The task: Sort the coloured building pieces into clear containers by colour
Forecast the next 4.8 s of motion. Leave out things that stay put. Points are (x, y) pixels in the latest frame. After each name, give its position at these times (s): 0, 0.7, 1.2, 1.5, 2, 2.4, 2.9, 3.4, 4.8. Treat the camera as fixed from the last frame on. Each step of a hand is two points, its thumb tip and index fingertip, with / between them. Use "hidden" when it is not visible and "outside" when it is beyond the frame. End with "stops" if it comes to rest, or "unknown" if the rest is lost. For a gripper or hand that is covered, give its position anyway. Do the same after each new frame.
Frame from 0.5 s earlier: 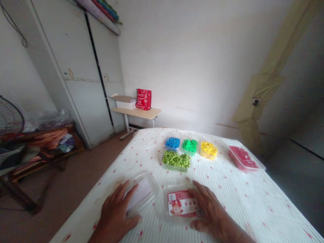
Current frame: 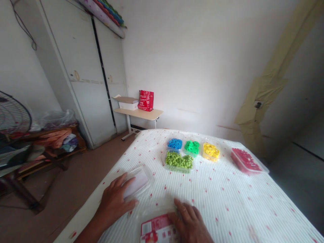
clear container of lime green pieces: (179, 161) (181, 162) (203, 198) (205, 201) (211, 204) stops
clear lid with red and white label: (135, 182) (134, 179) (142, 180) (177, 188) (207, 190) (200, 187) (206, 185) (207, 190) (204, 199)
left hand: (134, 200)/(134, 179) (129, 188)/(131, 172) (139, 197)/(143, 173) (174, 215)/(178, 181) (199, 214)/(206, 185) (187, 190)/(185, 166) (186, 177)/(186, 171) (185, 190)/(196, 194) (182, 204)/(191, 186)
right hand: (177, 233)/(170, 215) (194, 175)/(194, 176) (229, 221)/(223, 213) (224, 224)/(217, 206) (232, 192)/(226, 183) (227, 193)/(224, 192) (234, 193)/(233, 190) (230, 192)/(225, 188) (222, 196)/(219, 181)

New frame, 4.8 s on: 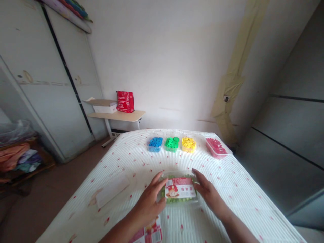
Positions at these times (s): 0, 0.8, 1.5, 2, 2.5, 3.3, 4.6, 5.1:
clear lid with red and white label: (180, 188) (178, 183) (145, 161) (148, 170) (148, 170) (152, 176) (176, 182) (177, 182)
left hand: (160, 197)/(168, 178) (160, 185)/(166, 171) (137, 169)/(137, 164) (136, 177)/(137, 172) (136, 177)/(137, 172) (139, 178)/(140, 172) (156, 181)/(163, 172) (157, 175)/(162, 167)
right hand: (193, 181)/(192, 169) (193, 178)/(191, 171) (187, 181)/(182, 178) (181, 186)/(178, 184) (185, 183)/(177, 177) (188, 172)/(184, 172) (201, 177)/(196, 171) (198, 177)/(195, 172)

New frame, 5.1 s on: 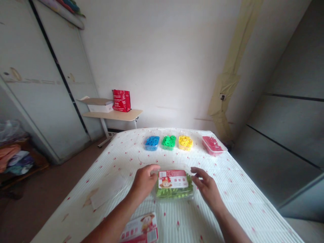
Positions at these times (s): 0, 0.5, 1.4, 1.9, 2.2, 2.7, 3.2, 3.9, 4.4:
clear lid with red and white label: (173, 180) (146, 169) stops
left hand: (153, 173)/(159, 165) (133, 173)/(133, 166) (170, 198)/(177, 184) (169, 195)/(174, 175) (176, 210)/(181, 182) (174, 202)/(180, 185) (173, 197)/(177, 188) (163, 186)/(167, 173) (171, 203)/(174, 179)
right hand: (194, 175)/(192, 169) (184, 183)/(184, 181) (183, 182)/(182, 183) (192, 177)/(190, 172) (190, 179)/(187, 175) (183, 182)/(183, 177) (184, 184)/(183, 185) (182, 183)/(181, 174) (181, 184)/(178, 175)

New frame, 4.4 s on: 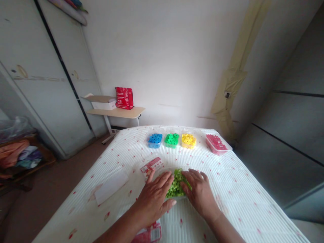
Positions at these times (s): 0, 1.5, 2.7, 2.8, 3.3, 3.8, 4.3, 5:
clear lid with red and white label: (152, 166) (181, 180) (168, 166) (167, 166) (166, 168) (177, 179) (181, 181) (178, 182)
left hand: (175, 202)/(177, 178) (170, 207)/(181, 175) (163, 188)/(165, 161) (162, 187)/(164, 160) (162, 191)/(164, 162) (170, 207)/(175, 172) (170, 209)/(178, 175) (169, 185)/(171, 171)
right hand: (184, 183)/(182, 173) (205, 169)/(199, 168) (187, 178)/(186, 177) (187, 177)/(187, 176) (191, 176)/(191, 175) (204, 170)/(199, 168) (195, 176)/(193, 170) (197, 183)/(192, 170)

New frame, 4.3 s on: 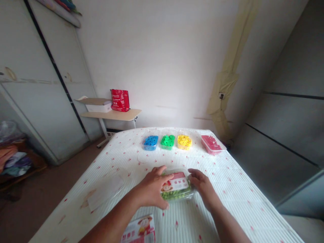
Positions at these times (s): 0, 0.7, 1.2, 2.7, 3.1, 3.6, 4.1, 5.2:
clear lid with red and white label: (175, 182) (172, 183) (171, 184) (167, 181) (163, 182) (161, 178) (161, 177) (170, 186)
left hand: (164, 211)/(173, 176) (164, 187)/(166, 173) (162, 186)/(160, 173) (151, 188)/(154, 170) (149, 186)/(152, 169) (146, 184)/(149, 169) (146, 184)/(148, 169) (153, 189)/(158, 171)
right hand: (190, 177)/(188, 171) (191, 184)/(187, 171) (189, 182)/(186, 172) (184, 191)/(183, 182) (184, 190)/(179, 181) (180, 187)/(180, 185) (194, 177)/(195, 178) (185, 181)/(181, 175)

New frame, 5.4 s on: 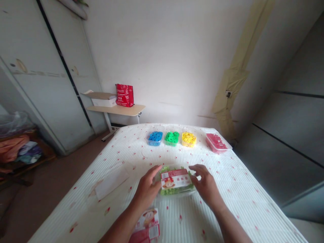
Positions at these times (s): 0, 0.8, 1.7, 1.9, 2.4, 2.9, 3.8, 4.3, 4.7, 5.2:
clear lid with red and white label: (176, 179) (175, 179) (175, 178) (174, 179) (146, 156) (148, 159) (149, 164) (170, 175) (175, 180) (175, 180)
left hand: (159, 184)/(162, 167) (159, 175)/(162, 165) (156, 173)/(163, 164) (155, 174)/(161, 166) (144, 164)/(146, 162) (148, 166)/(150, 166) (149, 167)/(150, 166) (157, 166)/(159, 163) (163, 168)/(168, 165) (160, 170)/(165, 166)
right hand: (193, 177)/(188, 169) (193, 177)/(191, 176) (187, 164)/(184, 167) (187, 161)/(186, 167) (172, 167)/(167, 165) (171, 167)/(169, 169) (182, 180)/(180, 186) (203, 164)/(197, 164) (194, 173)/(191, 170) (193, 172)/(189, 170)

